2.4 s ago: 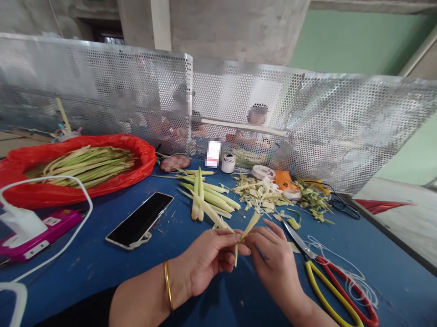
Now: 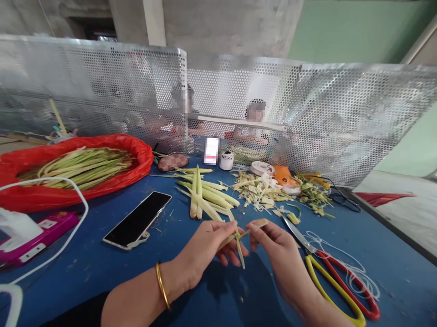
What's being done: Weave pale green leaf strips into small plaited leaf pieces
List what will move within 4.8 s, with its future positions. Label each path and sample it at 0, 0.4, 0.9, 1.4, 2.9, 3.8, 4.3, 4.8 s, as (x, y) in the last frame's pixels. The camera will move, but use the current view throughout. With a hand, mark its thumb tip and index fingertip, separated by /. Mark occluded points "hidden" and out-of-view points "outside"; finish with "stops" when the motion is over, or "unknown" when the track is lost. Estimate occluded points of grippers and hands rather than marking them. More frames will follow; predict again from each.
pale green plaited leaf piece: (238, 236) (240, 236) (239, 226) (236, 227) (241, 251) (243, 245) (237, 225) (238, 228)
left hand: (241, 223)/(247, 243) (244, 231)/(246, 242) (243, 227)/(245, 224) (242, 227)/(245, 225) (243, 255)/(244, 276) (251, 244)/(253, 253) (242, 228)/(244, 225) (243, 232)/(245, 224)
right hand: (251, 222)/(249, 233) (252, 221)/(249, 229) (227, 243)/(224, 255) (227, 247)/(231, 266) (243, 240)/(245, 250) (249, 224)/(249, 235) (234, 240)/(228, 239) (231, 245)/(229, 252)

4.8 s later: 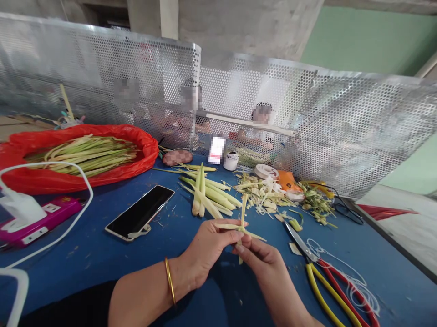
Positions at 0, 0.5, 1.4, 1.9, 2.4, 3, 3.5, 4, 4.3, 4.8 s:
pale green plaited leaf piece: (242, 229) (237, 224) (241, 244) (243, 248) (241, 227) (238, 225) (237, 231) (232, 225) (239, 244) (244, 263)
left hand: (248, 234)/(249, 225) (243, 227)/(244, 220) (251, 244)/(250, 245) (252, 243)/(251, 248) (248, 231)/(247, 222) (246, 229)/(244, 219) (243, 227)/(241, 226) (238, 223)/(237, 223) (248, 238)/(246, 245) (253, 262)/(244, 279)
right hand: (235, 245)/(231, 252) (246, 233)/(246, 243) (251, 233)/(248, 242) (257, 232)/(254, 233) (239, 241)/(237, 256) (251, 228)/(246, 240) (245, 234)/(244, 245) (244, 237)/(245, 247) (248, 230)/(249, 239) (249, 239)/(249, 250)

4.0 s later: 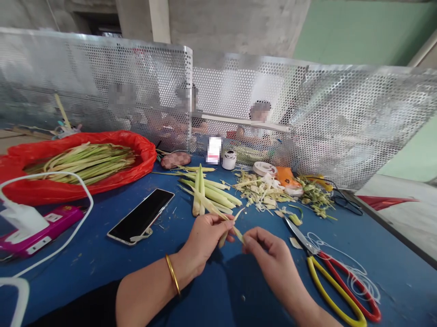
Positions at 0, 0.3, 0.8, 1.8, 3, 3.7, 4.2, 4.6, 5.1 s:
pale green plaited leaf piece: (231, 223) (239, 242) (244, 260) (240, 232) (237, 226) (238, 230) (246, 235) (244, 234) (241, 228)
left hand: (237, 221)/(237, 221) (248, 236)/(246, 242) (253, 258)/(245, 275) (247, 234)/(247, 229) (239, 225)/(239, 219) (246, 232)/(246, 229) (252, 239)/(258, 242) (245, 237)/(251, 235) (245, 229)/(244, 227)
right hand: (244, 234)/(246, 245) (247, 228)/(249, 237) (248, 236)/(249, 247) (241, 251)/(231, 254) (251, 233)/(247, 225) (252, 236)/(242, 238) (251, 230)/(256, 243) (248, 230)/(255, 244) (256, 220)/(252, 233)

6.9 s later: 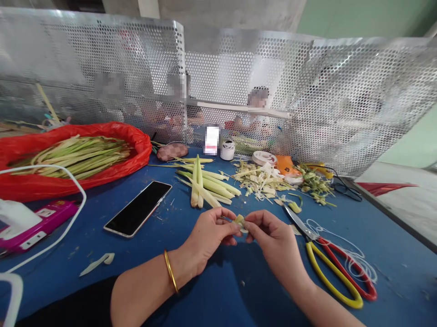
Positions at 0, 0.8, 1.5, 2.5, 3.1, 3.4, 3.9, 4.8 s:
pale green plaited leaf piece: (241, 223) (243, 225) (243, 228) (246, 242) (248, 260) (252, 260) (250, 238) (237, 212)
left hand: (242, 224)/(237, 220) (244, 228)/(240, 223) (244, 228)/(242, 227) (251, 244)/(243, 241) (253, 265)/(249, 268) (258, 253)/(250, 260) (255, 240)/(250, 247) (240, 213)/(244, 215)
right hand: (244, 221)/(245, 225) (242, 219)/(249, 225) (246, 220)/(247, 217) (245, 224)/(247, 234) (242, 233)/(244, 241) (241, 228)/(244, 236) (247, 215)/(246, 222) (251, 217)/(252, 232)

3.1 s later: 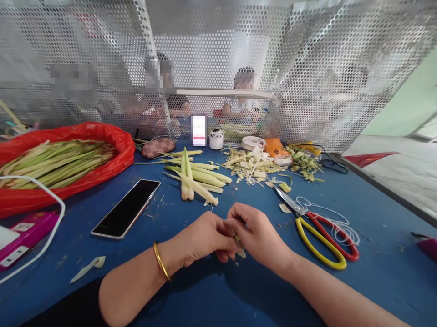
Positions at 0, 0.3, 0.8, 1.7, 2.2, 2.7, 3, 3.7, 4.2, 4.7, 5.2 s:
pale green plaited leaf piece: (239, 244) (242, 243) (239, 224) (224, 200) (227, 199) (225, 202) (225, 203) (225, 206) (232, 218) (235, 219) (234, 223)
left hand: (243, 248)/(240, 252) (247, 237)/(240, 244) (244, 225)/(239, 232) (227, 201)/(231, 202) (235, 204)/(237, 202) (231, 202)/(232, 198) (229, 202)/(229, 196) (231, 207)/(231, 207) (233, 203)/(237, 211) (236, 209)/(231, 224) (240, 221)/(242, 229)
right hand: (232, 219)/(234, 227) (230, 215)/(233, 222) (233, 202)/(234, 209) (238, 203)/(241, 218) (222, 214)/(221, 226) (226, 229)/(231, 238) (233, 203)/(235, 213) (237, 203)/(241, 214) (237, 198)/(239, 210) stops

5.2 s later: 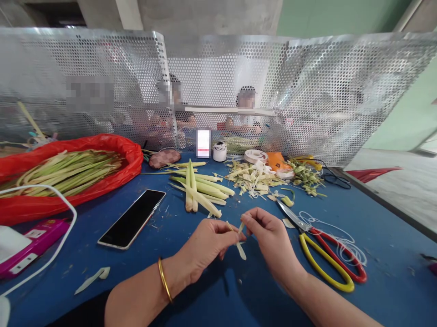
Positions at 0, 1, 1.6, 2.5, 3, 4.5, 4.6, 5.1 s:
pale green plaited leaf piece: (238, 236) (242, 241) (234, 217) (232, 217) (233, 219) (238, 245) (237, 246) (230, 213)
left hand: (245, 234)/(246, 243) (248, 234)/(242, 252) (239, 218)/(241, 212) (234, 220)/(234, 213) (239, 221)/(240, 223) (247, 248)/(238, 263) (245, 246)/(240, 262) (237, 219)/(238, 212)
right hand: (243, 213)/(243, 222) (246, 215)/(244, 223) (227, 229)/(228, 242) (238, 219)/(238, 231) (237, 226)/(242, 242) (237, 229)/(237, 238) (239, 227)/(237, 235) (236, 239)/(221, 234)

